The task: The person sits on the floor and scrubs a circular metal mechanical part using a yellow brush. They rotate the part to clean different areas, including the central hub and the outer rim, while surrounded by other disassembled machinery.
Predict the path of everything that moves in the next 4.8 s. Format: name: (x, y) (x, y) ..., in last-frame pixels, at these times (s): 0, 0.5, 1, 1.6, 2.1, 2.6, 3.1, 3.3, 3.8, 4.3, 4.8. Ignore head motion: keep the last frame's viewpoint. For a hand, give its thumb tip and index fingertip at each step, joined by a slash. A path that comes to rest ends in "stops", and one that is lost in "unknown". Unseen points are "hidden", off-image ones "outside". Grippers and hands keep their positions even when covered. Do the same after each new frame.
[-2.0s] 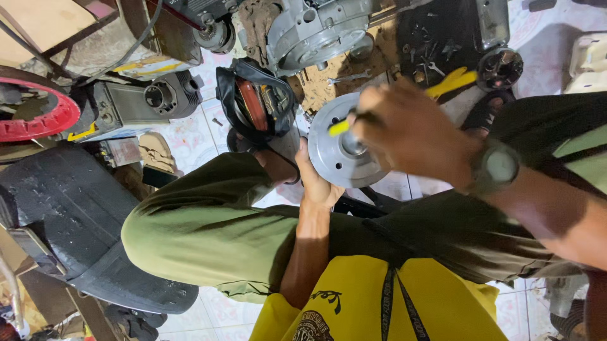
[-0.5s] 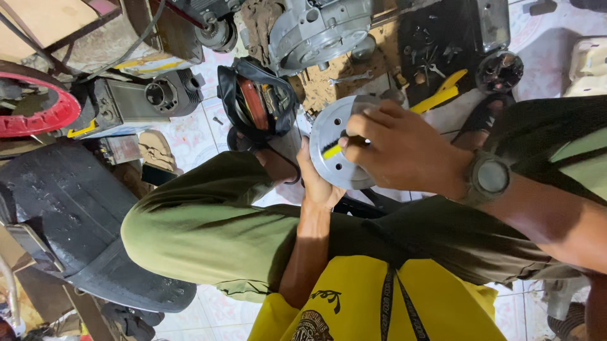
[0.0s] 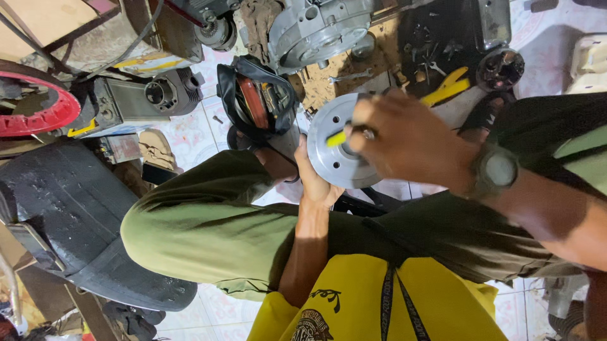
round silver metal flywheel: (349, 141) (352, 143) (356, 144) (355, 144) (360, 149) (364, 148) (367, 152) stops
yellow-handled brush: (397, 113) (408, 102) (410, 97) (389, 126) (402, 105) (400, 107) (392, 104) (399, 99) (380, 123) (401, 93) (409, 86)
left hand: (301, 142)/(343, 125) (304, 143)/(344, 123) (308, 143)/(347, 124) (308, 144)/(340, 140) (312, 145)/(350, 126) (318, 144)/(353, 130) (321, 145)/(352, 137) (323, 145)/(357, 132) (322, 145)/(356, 151) (322, 145)/(357, 126) (324, 144)/(362, 124)
right hand: (358, 155)/(352, 137) (361, 132)/(363, 123) (366, 134)/(364, 118) (353, 159)/(343, 151) (356, 142)/(353, 127) (354, 152)/(366, 141) (364, 154)/(359, 146) (356, 151)/(379, 148) (347, 177)/(359, 169) (372, 145)/(366, 135) (374, 132)/(368, 122)

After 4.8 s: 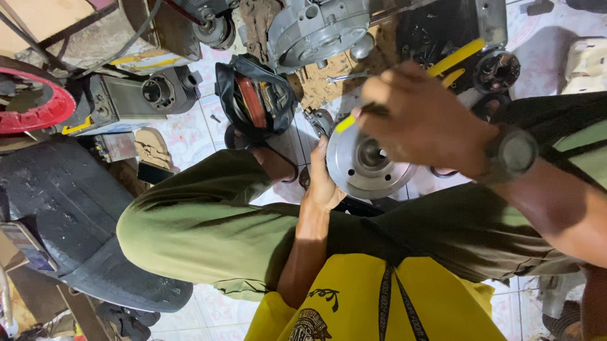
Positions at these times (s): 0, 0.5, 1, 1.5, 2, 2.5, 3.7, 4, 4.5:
yellow-handled brush: (410, 85) (391, 114) (382, 122) (398, 98) (413, 76) (405, 87) (405, 89) (420, 76) (409, 84)
left hand: (324, 143)/(361, 123) (323, 145)/(345, 152) (321, 145)/(342, 160) (321, 144)/(355, 130) (321, 146)/(361, 136) (320, 148)/(361, 139) (320, 142)/(358, 124) (320, 145)/(352, 126) (320, 148)/(353, 131)
right hand: (374, 130)/(369, 121) (371, 168)/(357, 156) (356, 167)/(346, 165) (364, 141)/(387, 151) (372, 118)/(367, 111) (363, 126)/(376, 139) (368, 140)/(366, 133) (378, 123)/(369, 118) (372, 136)/(367, 122)

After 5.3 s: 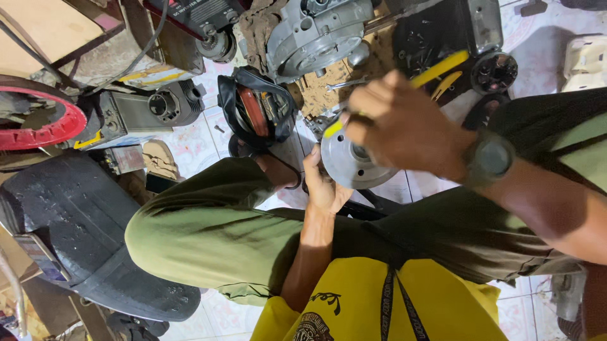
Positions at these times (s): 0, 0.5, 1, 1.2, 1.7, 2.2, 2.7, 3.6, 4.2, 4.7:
yellow-handled brush: (396, 94) (377, 115) (374, 116) (404, 78) (383, 103) (427, 59) (409, 76) (397, 82) (380, 102) (401, 79)
left hand: (317, 152)/(347, 135) (315, 151)/(337, 150) (314, 152)/(334, 146) (314, 152)/(341, 136) (313, 151)/(338, 135) (295, 156)/(336, 132) (305, 152)/(343, 129) stops
right hand: (361, 141)/(363, 133) (345, 165)/(342, 153) (342, 158)/(341, 147) (373, 125)/(364, 115) (339, 144)/(351, 144) (378, 94)/(374, 82) (365, 117)/(363, 104) (371, 141)/(357, 118) (345, 152)/(335, 137) (371, 130)/(351, 109)

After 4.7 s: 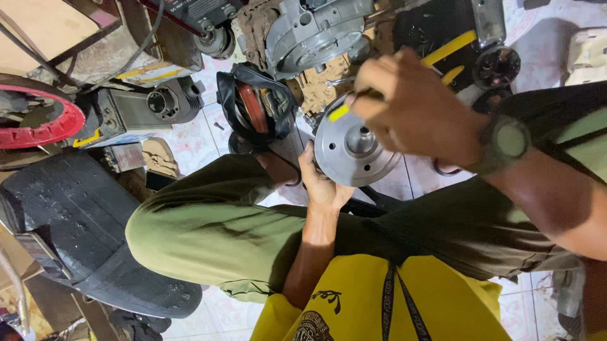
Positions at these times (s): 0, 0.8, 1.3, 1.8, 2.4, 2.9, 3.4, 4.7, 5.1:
yellow-handled brush: (402, 76) (395, 94) (407, 92) (393, 109) (412, 78) (412, 79) (430, 66) (433, 66) (414, 79)
left hand: (309, 150)/(341, 127) (308, 158)/(341, 125) (319, 145)/(355, 125) (318, 145)/(337, 140) (312, 145)/(342, 121) (311, 145)/(344, 120) (310, 147)/(339, 119) (308, 142)/(349, 118) (313, 141)/(351, 118)
right hand: (372, 128)/(352, 107) (346, 133)/(350, 129) (364, 125)/(359, 121) (343, 140)/(365, 148) (363, 106)/(367, 101) (383, 112)/(362, 97) (385, 75)/(385, 83) (385, 95)/(383, 82) (371, 108)/(372, 103)

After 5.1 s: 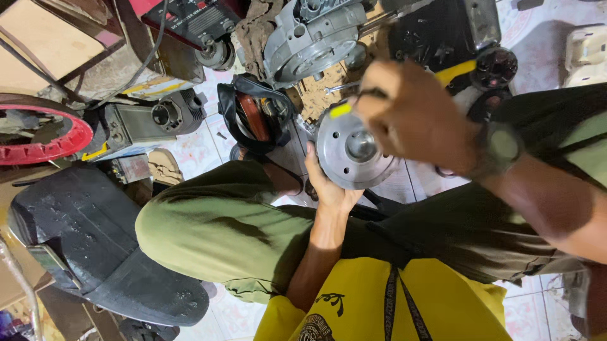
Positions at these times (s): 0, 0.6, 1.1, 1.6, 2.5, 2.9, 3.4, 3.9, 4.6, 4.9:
round silver metal flywheel: (358, 144) (356, 143) (354, 145) (352, 145) (352, 146) (352, 146) (354, 145) (349, 146) stops
yellow-handled brush: (403, 88) (384, 107) (389, 112) (388, 115) (384, 124) (379, 131) (376, 121) (383, 122) (384, 129) (384, 134)
left hand: (309, 150)/(345, 126) (309, 150)/(348, 130) (306, 152)/(344, 134) (306, 152)/(342, 134) (306, 154)/(338, 136) (305, 157)/(335, 142) (307, 158)/(335, 144) (298, 154)/(331, 134) (296, 157)/(326, 137) (297, 155)/(326, 137)
right hand: (362, 117)/(363, 113) (350, 135)/(344, 130) (351, 136)/(349, 137) (351, 143)/(346, 136) (341, 146)/(345, 136) (338, 154)/(347, 159) (346, 150)/(349, 157) (346, 145)/(352, 154) (344, 150)/(350, 154) (341, 150)/(350, 159)

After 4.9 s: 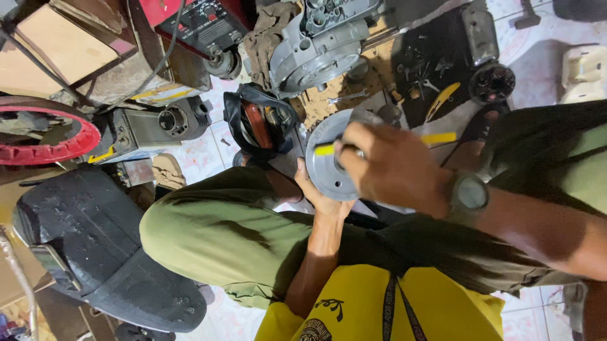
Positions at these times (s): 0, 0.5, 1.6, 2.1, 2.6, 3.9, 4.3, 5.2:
round silver metal flywheel: (348, 154) (347, 158) (335, 156) (327, 158) (333, 154) (348, 157) stops
yellow-handled brush: (385, 144) (393, 128) (416, 115) (411, 101) (413, 105) (387, 108) (399, 102) (384, 114)
left hand: (301, 162)/(329, 146) (295, 158)/(327, 136) (289, 165)/(319, 140) (286, 169)/(318, 140) (290, 171)/(324, 140) (301, 176)/(339, 139) stops
right hand: (344, 158)/(352, 167) (350, 144)/(361, 156) (365, 124)/(376, 136) (384, 111)/(390, 101) (376, 124)/(376, 121) (366, 134)/(347, 129) (369, 130)/(366, 132) (343, 138)/(340, 137)

